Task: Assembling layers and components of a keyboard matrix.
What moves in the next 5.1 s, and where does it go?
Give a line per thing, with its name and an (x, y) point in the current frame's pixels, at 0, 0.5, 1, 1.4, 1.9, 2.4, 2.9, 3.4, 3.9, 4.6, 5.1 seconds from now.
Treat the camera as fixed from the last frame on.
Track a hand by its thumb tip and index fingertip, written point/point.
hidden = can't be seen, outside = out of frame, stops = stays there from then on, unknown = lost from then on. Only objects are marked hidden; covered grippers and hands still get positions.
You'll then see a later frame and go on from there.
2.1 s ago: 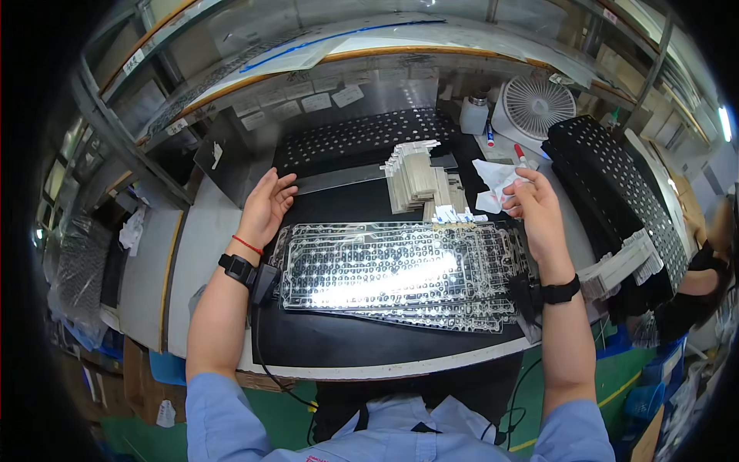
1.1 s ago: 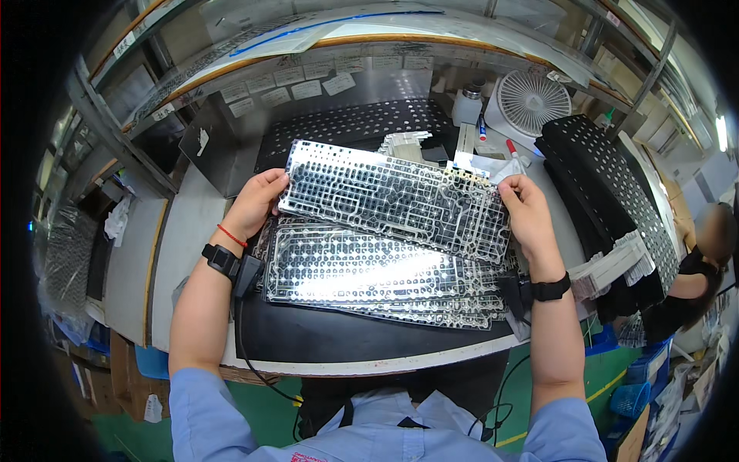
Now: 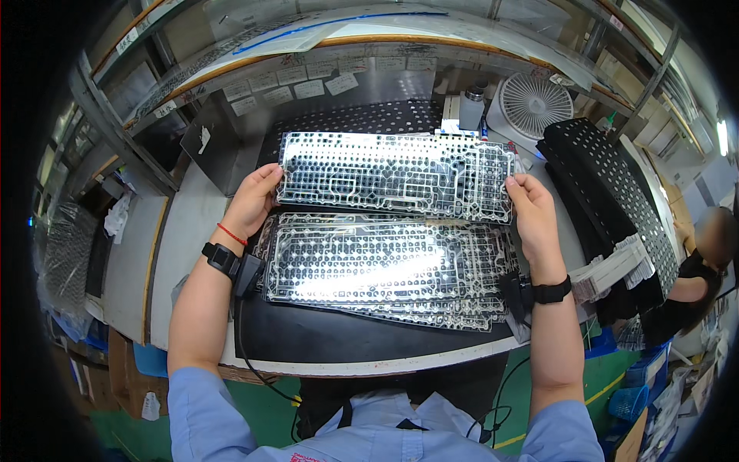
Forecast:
keyboard membrane sheet with black backing: (396, 176) (397, 173) (402, 169) (405, 162) (397, 189) (392, 170) (359, 124) stops
keyboard membrane sheet with black backing: (382, 261) (382, 261) (382, 261) (382, 261) (382, 261) (382, 261) (382, 261) (379, 255) (390, 221) (388, 211) (390, 205)
left hand: (279, 169)/(291, 169) (278, 167)/(290, 169) (273, 170)/(282, 170) (272, 172)/(278, 167) (277, 172)/(286, 155) (278, 166)/(285, 169) (260, 161)/(264, 152) (266, 164)/(276, 155) (278, 165)/(294, 164) (284, 171)/(295, 165) (284, 170)/(295, 169)
right hand: (510, 180)/(500, 184) (511, 178)/(504, 183) (511, 176)/(505, 180) (518, 171)/(510, 177) (505, 188)/(507, 173) (508, 184)/(511, 166) (503, 185)/(499, 177) (479, 218)/(481, 219) (491, 198)/(490, 201) (495, 194)/(493, 199) (497, 193)/(494, 197)

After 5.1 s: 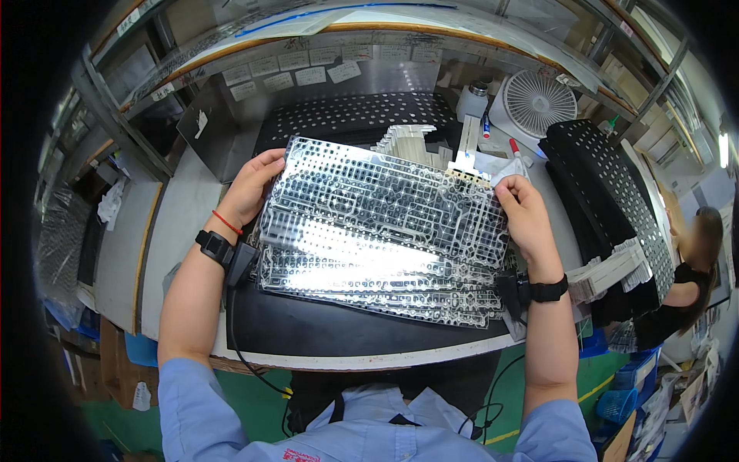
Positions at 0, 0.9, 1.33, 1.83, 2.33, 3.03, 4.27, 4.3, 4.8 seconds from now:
keyboard membrane sheet with black backing: (389, 196) (394, 170) (400, 157) (403, 174) (366, 112) (359, 110) stops
keyboard membrane sheet with black backing: (374, 264) (374, 264) (374, 264) (374, 264) (374, 264) (383, 226) (395, 174) stops
left hand: (281, 157)/(293, 156) (272, 152)/(285, 153) (265, 154)/(274, 149) (271, 152)/(284, 141) (259, 146)/(269, 147) (264, 147)/(270, 141) (279, 157)/(290, 156) stops
right hand: (498, 189)/(495, 193) (510, 175)/(502, 179) (524, 171)/(515, 174) (511, 185)/(517, 156) (515, 175)/(518, 159) (488, 198)/(486, 197) (515, 175)/(506, 180) stops

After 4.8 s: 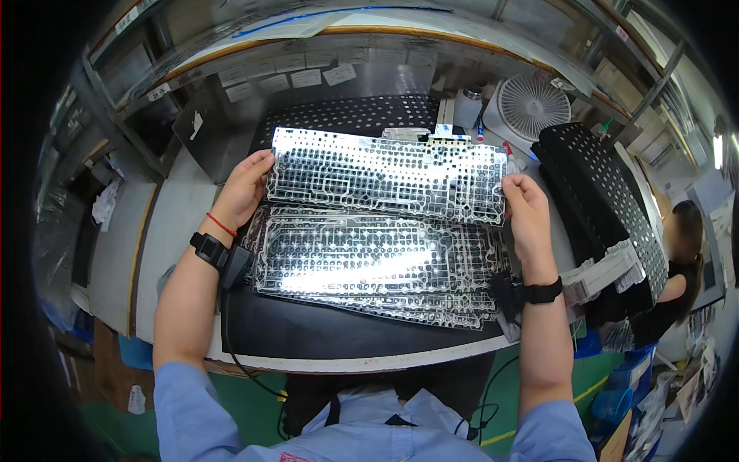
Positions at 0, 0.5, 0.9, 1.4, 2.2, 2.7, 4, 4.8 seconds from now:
keyboard membrane sheet with black backing: (388, 174) (388, 165) (384, 177) (384, 165) (367, 114) stops
thick stack of black keyboard membranes: (603, 204) (603, 204) (603, 204) (603, 204) (603, 204) (597, 219) (620, 237) (619, 236)
left hand: (272, 157)/(283, 154) (262, 153)/(274, 148) (265, 158)/(275, 149) (260, 152)/(267, 160) (391, 104)/(403, 124) (534, 150)/(547, 164) (555, 129)/(570, 147) (533, 109)/(539, 122)
right hand: (505, 180)/(498, 182) (513, 176)/(505, 182) (500, 189)/(503, 165) (499, 191)/(509, 159) (566, 403)/(565, 359) (680, 182)/(662, 181) (649, 229)/(618, 237) (658, 310)/(646, 285)

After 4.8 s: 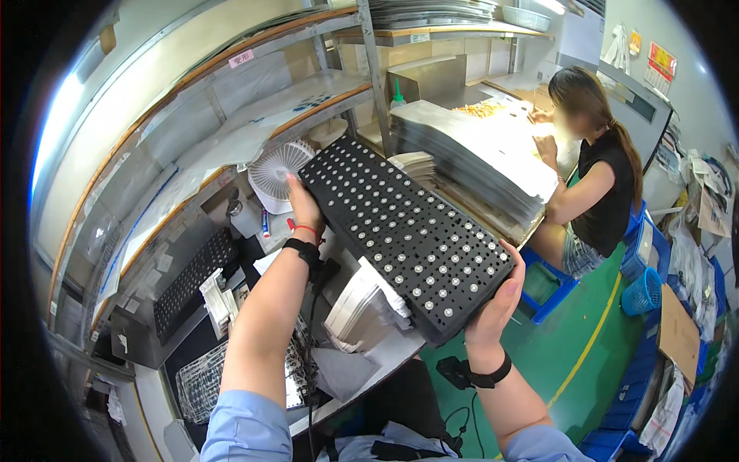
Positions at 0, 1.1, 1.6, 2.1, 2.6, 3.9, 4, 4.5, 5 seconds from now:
thick stack of black keyboard membranes: (404, 233) (406, 225) (408, 228) (409, 230) (409, 233) (406, 223) (410, 217) (410, 212) (406, 208)
left hand: (286, 173)/(312, 170) (291, 176)/(316, 174) (294, 186)/(322, 182) (292, 189)/(322, 183) (301, 187)/(330, 185) (392, 281)/(459, 282) (397, 273)/(466, 277) (405, 267)/(462, 280) (400, 275)/(450, 303)
right hand: (515, 279)/(498, 245) (514, 276)/(508, 246) (513, 286)/(494, 257) (506, 297)/(487, 261) (462, 343)/(506, 271) (482, 200)/(448, 232) (481, 213)/(456, 236) (498, 211)/(471, 228) (493, 270)/(496, 249)

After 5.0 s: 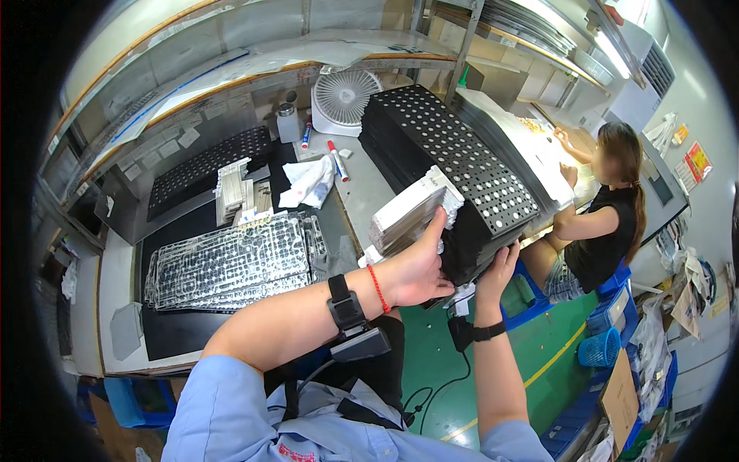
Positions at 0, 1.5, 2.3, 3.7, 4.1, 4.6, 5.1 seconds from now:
thick stack of black keyboard membranes: (450, 165) (441, 175) (441, 187) (452, 177) (450, 178) (456, 181) (454, 175)
left hand: (438, 210)/(458, 260) (342, 118)/(360, 125) (345, 121)/(371, 126) (359, 113)/(375, 124) (351, 119)/(365, 131) (359, 118)/(371, 137) (365, 123)/(372, 127)
right hand: (504, 245)/(508, 231) (503, 251)/(498, 239) (517, 252)/(498, 238) (525, 250)/(508, 236) (510, 255)/(508, 237) (516, 257)/(504, 239) (536, 243)/(519, 223)

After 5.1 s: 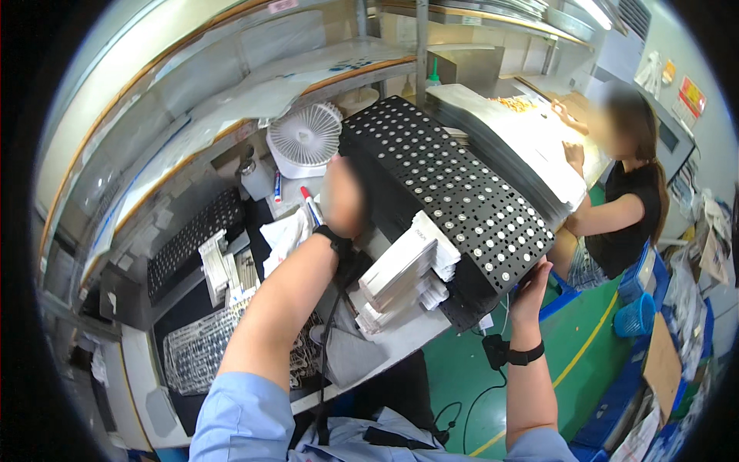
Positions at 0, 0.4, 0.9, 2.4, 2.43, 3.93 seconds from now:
left hand: (333, 156)/(345, 156) (332, 120)/(345, 123) (333, 117)/(351, 120) (334, 121)/(347, 132) (335, 121)/(347, 132) (317, 137)/(333, 148)
right hand: (551, 262)/(528, 235) (558, 256)/(535, 231) (575, 257)/(552, 223) (559, 252)/(561, 220) (561, 252)/(560, 221) (563, 313)/(574, 278)

